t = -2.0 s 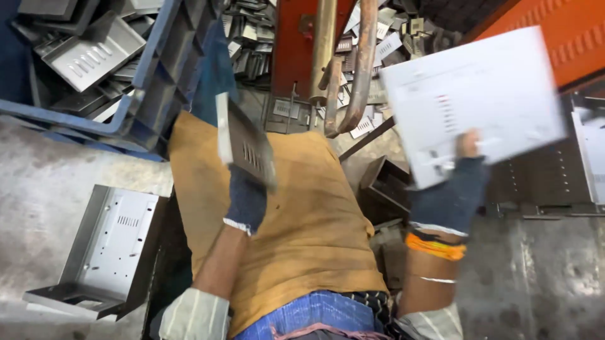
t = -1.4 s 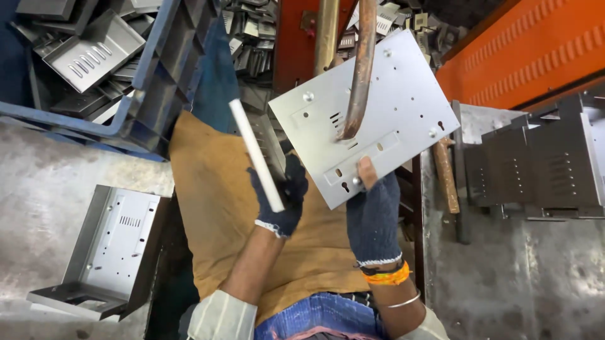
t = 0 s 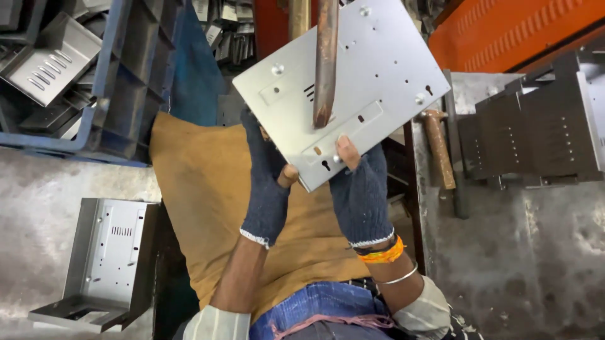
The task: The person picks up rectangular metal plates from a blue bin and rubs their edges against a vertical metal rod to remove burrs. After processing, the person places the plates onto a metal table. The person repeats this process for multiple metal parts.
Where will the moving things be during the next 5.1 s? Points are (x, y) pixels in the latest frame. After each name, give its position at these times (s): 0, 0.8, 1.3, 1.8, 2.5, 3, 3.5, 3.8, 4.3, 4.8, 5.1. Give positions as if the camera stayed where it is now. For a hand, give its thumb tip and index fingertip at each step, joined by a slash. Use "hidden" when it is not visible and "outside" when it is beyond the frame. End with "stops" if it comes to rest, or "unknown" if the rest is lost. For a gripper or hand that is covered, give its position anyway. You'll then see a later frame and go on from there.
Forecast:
large perforated metal chassis: (342, 87) (355, 62) (358, 55) (352, 52) (345, 73) (358, 72) (359, 64) (358, 61) (364, 54) (356, 48) (332, 51)
small louvered metal panel: (268, 137) (269, 88) (268, 80) (267, 90) (310, 127) (338, 152) (346, 147) (351, 144) (358, 139) (337, 143) (324, 146)
left hand: (299, 167)/(248, 108) (299, 127)/(254, 69) (299, 130)/(258, 71) (296, 127)/(257, 73) (249, 122)/(256, 105) (286, 132)/(290, 102) (283, 136)/(290, 109) (282, 138)/(289, 111) (334, 145)/(297, 90) (301, 145)/(279, 109) (275, 145)/(265, 118)
right hand: (345, 140)/(348, 116) (353, 110)/(346, 95) (354, 109)/(357, 85) (347, 101)/(353, 75) (354, 120)/(358, 92) (400, 93)/(381, 85) (396, 88)/(387, 69) (395, 85)/(383, 70) (405, 66)/(389, 57) (393, 75)/(382, 56) (373, 76)/(365, 57)

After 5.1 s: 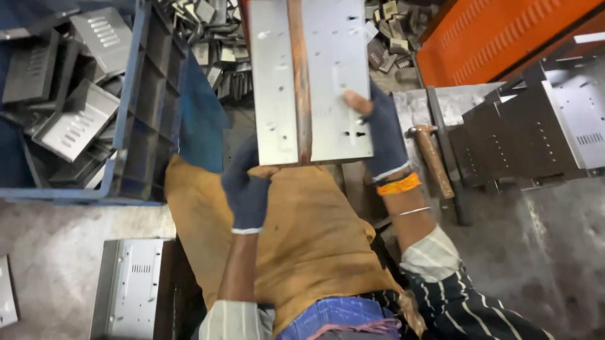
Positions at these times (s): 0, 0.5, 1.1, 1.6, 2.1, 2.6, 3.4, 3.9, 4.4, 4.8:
large perforated metal chassis: (312, 80) (289, 86) (329, 117) (360, 140) (364, 136) (358, 122) (257, 179) (236, 134) (241, 132) (245, 121)
small louvered metal panel: (317, 163) (293, 166) (299, 171) (287, 152) (287, 155) (289, 144) (326, 181) (323, 146) (326, 144) (327, 133)
left hand: (272, 168)/(261, 145) (243, 169)/(239, 161) (289, 154)/(253, 143) (304, 164)/(276, 103) (302, 178)/(282, 107) (291, 145)/(281, 94) (277, 149)/(270, 178) (276, 140)/(264, 138) (283, 134)/(273, 136) (288, 129)/(276, 131)
right hand: (349, 97)/(341, 81) (322, 101)/(315, 87) (359, 134)/(370, 115) (330, 118)/(345, 135) (332, 138)/(348, 144) (329, 123)/(342, 129) (369, 155)/(370, 139) (307, 172)/(325, 117) (316, 171)/(326, 119) (325, 145)/(327, 108)

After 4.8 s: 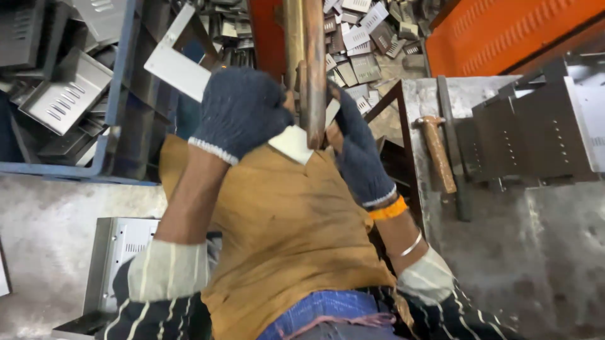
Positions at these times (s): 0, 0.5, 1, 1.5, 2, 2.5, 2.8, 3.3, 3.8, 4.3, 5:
large perforated metal chassis: (236, 99) (236, 137) (364, 193) outside outside outside outside outside outside outside hidden
small louvered metal panel: (328, 118) (321, 142) (433, 194) outside outside outside outside hidden hidden hidden hidden
large perforated metal chassis: (121, 255) (121, 255) (121, 255) (121, 255) (121, 255) (121, 255) (121, 255) (96, 277) (61, 317) (114, 218) (115, 141)
left hand: (286, 111)/(272, 112) (293, 129)/(273, 138) (404, 185)/(384, 202) (470, 209)/(478, 192) (420, 179)/(421, 181) (313, 155)/(319, 163) (192, 183)/(188, 165) (150, 239)/(141, 245) (114, 227)/(82, 218) (208, 193)/(190, 172) (59, 123)/(34, 105)
right hand: (325, 132)/(330, 90) (321, 153)/(335, 103) (439, 156)/(408, 158) outside outside (345, 168)/(345, 157) (245, 205)/(242, 197) (185, 235)/(182, 228) (129, 260)/(73, 221) (217, 203)/(187, 153) (192, 173)/(216, 145)

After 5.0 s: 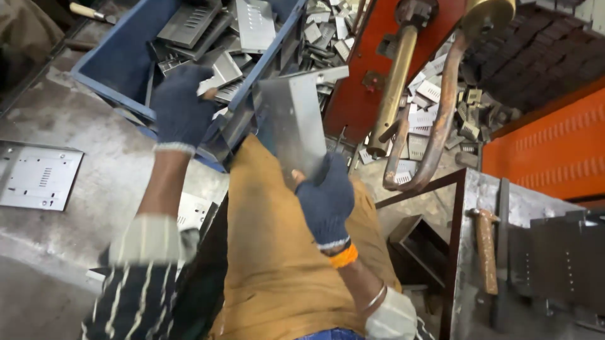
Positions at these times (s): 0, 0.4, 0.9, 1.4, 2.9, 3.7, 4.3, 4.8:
large perforated metal chassis: (293, 127) (304, 134) (306, 123) (531, 146) (471, 166) (507, 145) (511, 135) (520, 136)
small louvered metal panel: (210, 76) (210, 75) (196, 31) (299, 169) (367, 180) (386, 140) (386, 129) (384, 135)
left hand: (217, 92)/(209, 74) (225, 100)/(218, 88) (211, 60)/(192, 55) (296, 160)/(323, 156) (356, 132)/(377, 140) (404, 178)/(369, 129) (405, 170)/(372, 123) (400, 170)/(371, 129)
right hand: (292, 173)/(322, 159) (301, 176)/(327, 166) (301, 173)/(328, 161) (516, 179)/(547, 156) (432, 204)/(434, 187) (451, 177)/(448, 161) (455, 167)/(455, 152) (454, 170)/(468, 148)

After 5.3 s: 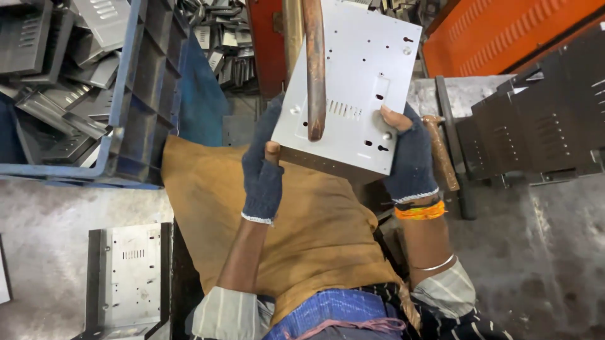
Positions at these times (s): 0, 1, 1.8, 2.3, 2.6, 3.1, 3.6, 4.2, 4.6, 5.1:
large perforated metal chassis: (348, 90) (354, 80) (337, 63) (327, 62) (313, 68) (286, 70) (334, 139) (340, 141) (363, 122) (362, 123)
small louvered metal panel: (331, 167) (333, 165) (333, 156) (333, 151) (309, 155) (277, 152) (286, 152) (287, 134) (290, 125) (290, 125)
left hand: (275, 142)/(276, 106) (281, 140)/(292, 122) (313, 159)/(296, 127) (282, 155)/(274, 128) (262, 145)/(260, 137) (238, 144)/(236, 135) (299, 132)/(266, 114) (303, 131)/(284, 92) (299, 131)/(275, 85) (305, 136)/(280, 83)
right hand: (387, 111)/(373, 93) (376, 112)/(384, 81) (375, 82)/(370, 49) (361, 82)/(353, 58) (350, 88)/(344, 60) (328, 89)/(328, 69) (375, 120)/(402, 100) (330, 105)/(337, 129) (330, 101)/(351, 121) (324, 103)/(345, 124)

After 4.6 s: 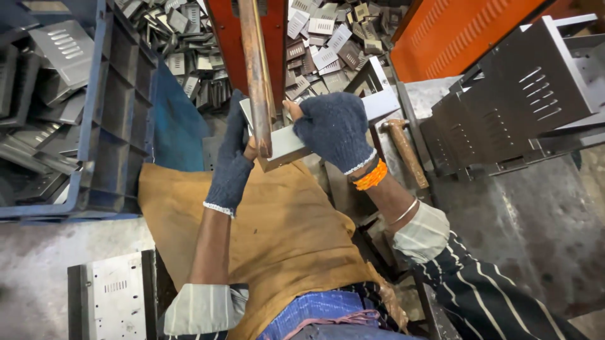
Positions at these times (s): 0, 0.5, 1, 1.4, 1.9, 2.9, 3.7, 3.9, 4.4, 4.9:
large perforated metal chassis: (321, 123) (320, 124) (330, 121) (332, 122) (326, 105) (218, 181) (207, 128) (205, 125) (199, 122) (206, 127)
small louvered metal panel: (251, 132) (252, 132) (254, 136) (256, 140) (253, 127) (294, 179) (292, 136) (292, 138) stops
left hand: (259, 138)/(236, 96) (267, 142)/(240, 94) (270, 152)/(252, 100) (268, 161)/(252, 109) (271, 134)/(252, 104) (246, 146)/(241, 171) (265, 115)/(237, 131) (262, 119)/(237, 132) (259, 122)/(237, 133) (260, 135)/(249, 136)
right hand: (286, 106)/(309, 123) (280, 109)/(303, 126) (291, 129)/(308, 135) (293, 144)/(309, 139) (289, 122)/(299, 121) (340, 150)/(338, 134) (285, 157)/(291, 109) (284, 164)/(286, 111) (278, 165)/(290, 113) (288, 165)/(293, 117)

